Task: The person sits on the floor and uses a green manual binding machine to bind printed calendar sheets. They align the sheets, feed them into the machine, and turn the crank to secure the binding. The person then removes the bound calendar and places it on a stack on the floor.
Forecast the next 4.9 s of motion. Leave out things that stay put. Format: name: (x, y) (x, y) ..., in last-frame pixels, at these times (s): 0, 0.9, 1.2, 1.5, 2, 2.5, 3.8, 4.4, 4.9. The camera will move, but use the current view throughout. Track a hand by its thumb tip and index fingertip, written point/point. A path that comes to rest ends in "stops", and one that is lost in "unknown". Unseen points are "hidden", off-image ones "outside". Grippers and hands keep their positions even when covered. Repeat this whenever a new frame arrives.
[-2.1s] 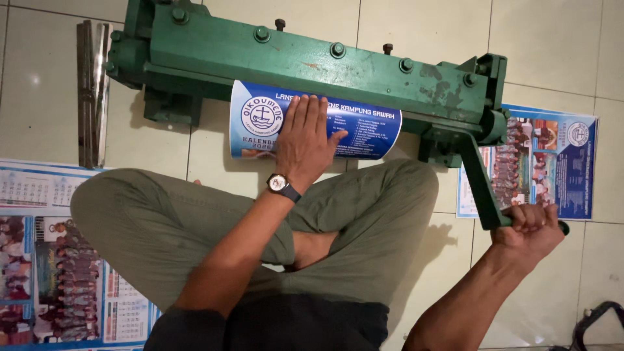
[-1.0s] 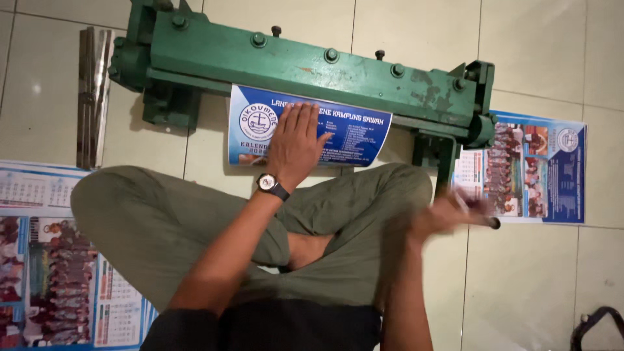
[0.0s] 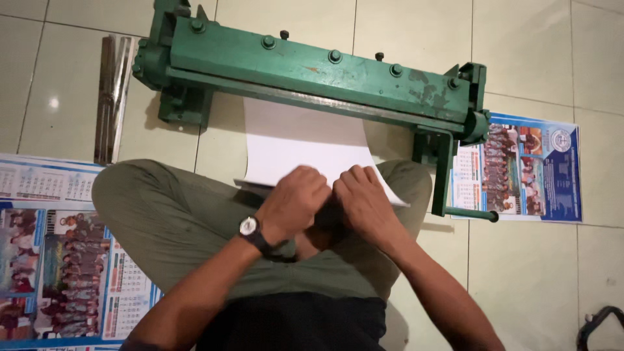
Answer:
blue printed calendar with metal binding: (310, 156) (303, 161) (300, 165) (283, 167) (266, 164) (267, 162) (289, 158) (301, 169) (292, 183)
left hand: (326, 193)/(322, 203) (286, 208)/(279, 213) (304, 219)/(295, 221) (307, 227)/(302, 222) (311, 221)/(304, 224) (286, 236)/(286, 238) (282, 201)/(284, 201) (245, 227)/(245, 218) (227, 240)/(227, 236)
right hand: (335, 200)/(343, 199) (348, 210)/(362, 216) (323, 219)/(330, 219) (333, 218)/(344, 224) (328, 229)/(333, 222) (322, 233)/(331, 224) (357, 206)/(374, 214) (374, 228)/(385, 222) (388, 241)/(390, 240)

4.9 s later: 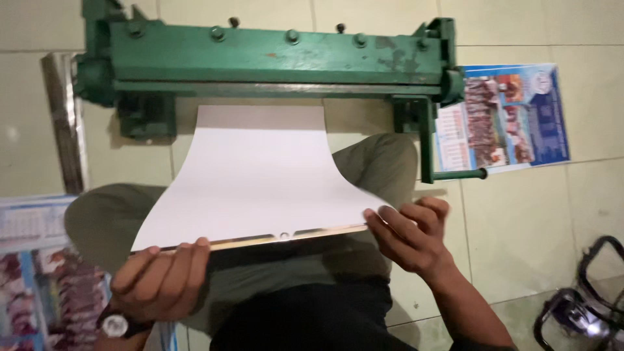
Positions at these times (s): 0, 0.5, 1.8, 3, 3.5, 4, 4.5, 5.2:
blue printed calendar with metal binding: (261, 180) (264, 189) (591, 100) hidden hidden hidden hidden hidden
blue printed calendar sheets: (59, 304) (59, 304) (59, 304) (59, 304) outside (14, 306) (17, 308) (7, 315)
left hand: (204, 252)/(204, 247) (236, 279)/(245, 260) (500, 115)/(497, 116) (121, 185)/(120, 179) (90, 325)/(73, 345) (110, 316)/(97, 336) (98, 320)/(76, 329) (21, 337)/(32, 339)
right hand: (371, 221)/(373, 219) (340, 238)/(335, 232) outside unknown

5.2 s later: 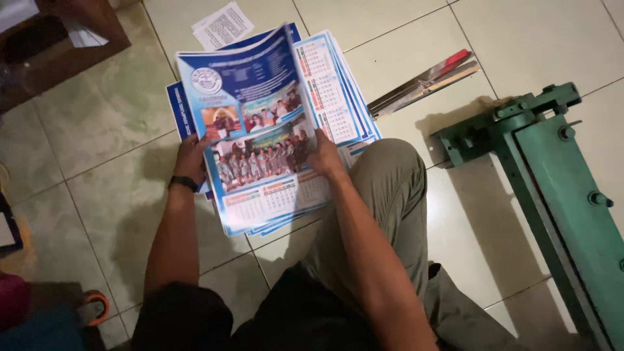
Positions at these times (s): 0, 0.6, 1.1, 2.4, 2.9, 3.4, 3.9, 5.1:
blue printed calendar sheets: (255, 135) (251, 81) (265, 100) (489, 200) outside outside (568, 331) (545, 314)
left hand: (217, 132)/(213, 137) (180, 113)/(155, 101) (201, 124)/(197, 119) (341, 105)/(328, 82) (440, 290)/(442, 293) (422, 296)/(439, 289) (479, 268)/(488, 258) (471, 238)/(455, 236)
right hand: (303, 154)/(309, 128) (327, 102)/(337, 91) (335, 117)/(345, 110) (602, 253)/(596, 221) outside outside outside outside

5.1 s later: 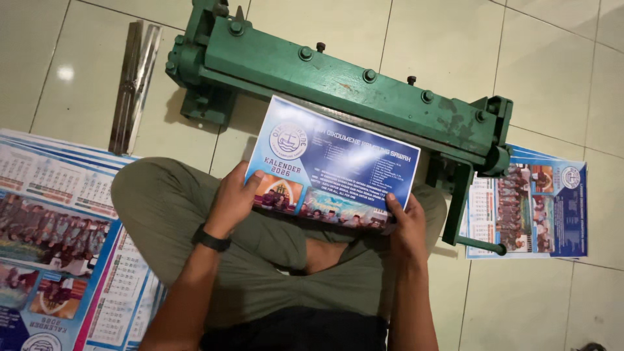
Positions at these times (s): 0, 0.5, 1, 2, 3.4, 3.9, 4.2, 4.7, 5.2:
blue printed calendar sheets: (330, 185) (321, 191) (326, 189) (317, 198) (315, 205) (315, 200) (314, 200) (317, 202) (320, 201)
thin metal binding strip: hidden hidden (133, 83) (224, 47) (335, 116) stops
left hand: (264, 175)/(257, 185) (128, 105)/(139, 106) (131, 121)/(115, 120) (238, 81)/(205, 51) (378, 128)/(370, 134) (377, 129)/(374, 134) (376, 129)/(376, 134) (388, 146)/(388, 145) (359, 159)/(362, 126)
right hand: (389, 196)/(391, 195) (382, 203)/(382, 194) (383, 206)/(384, 195) (378, 214)/(376, 204) (373, 214)/(376, 211) stops

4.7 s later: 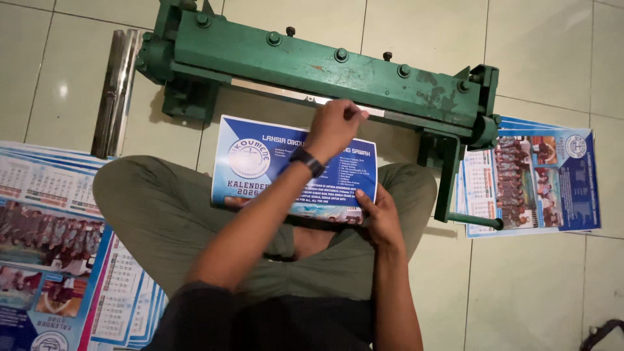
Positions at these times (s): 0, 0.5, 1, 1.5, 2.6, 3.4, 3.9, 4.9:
blue printed calendar sheets: (295, 183) (298, 182) (298, 181) (299, 182) (306, 111) (315, 208) (316, 168) (312, 154)
left hand: (363, 121)/(364, 120) (338, 138)/(337, 103) (345, 140)/(343, 108) (309, 130)/(289, 93) (217, 117)/(192, 104) (214, 211)/(243, 205) (257, 177)/(252, 176) (257, 158)/(251, 158)
right hand: (353, 191)/(356, 187) (352, 190)/(357, 185) (352, 189)/(356, 184) (356, 189)/(360, 185) (396, 145)/(396, 146) (408, 220)/(397, 209) (372, 189)/(378, 189) (368, 173)/(374, 168)

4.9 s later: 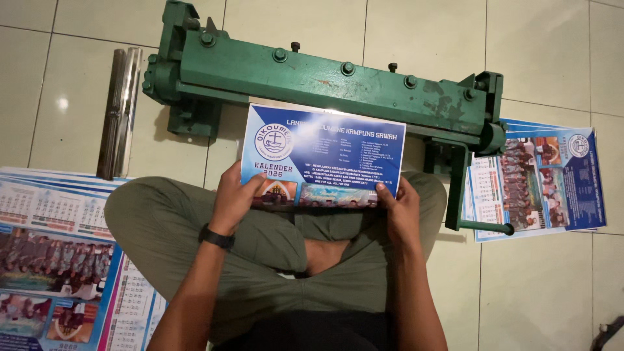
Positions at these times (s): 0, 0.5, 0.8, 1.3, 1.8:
left hand: (268, 178)/(262, 178) (271, 170)/(267, 168) (271, 169)/(268, 166) (259, 135)/(240, 110) (258, 133)/(251, 110)

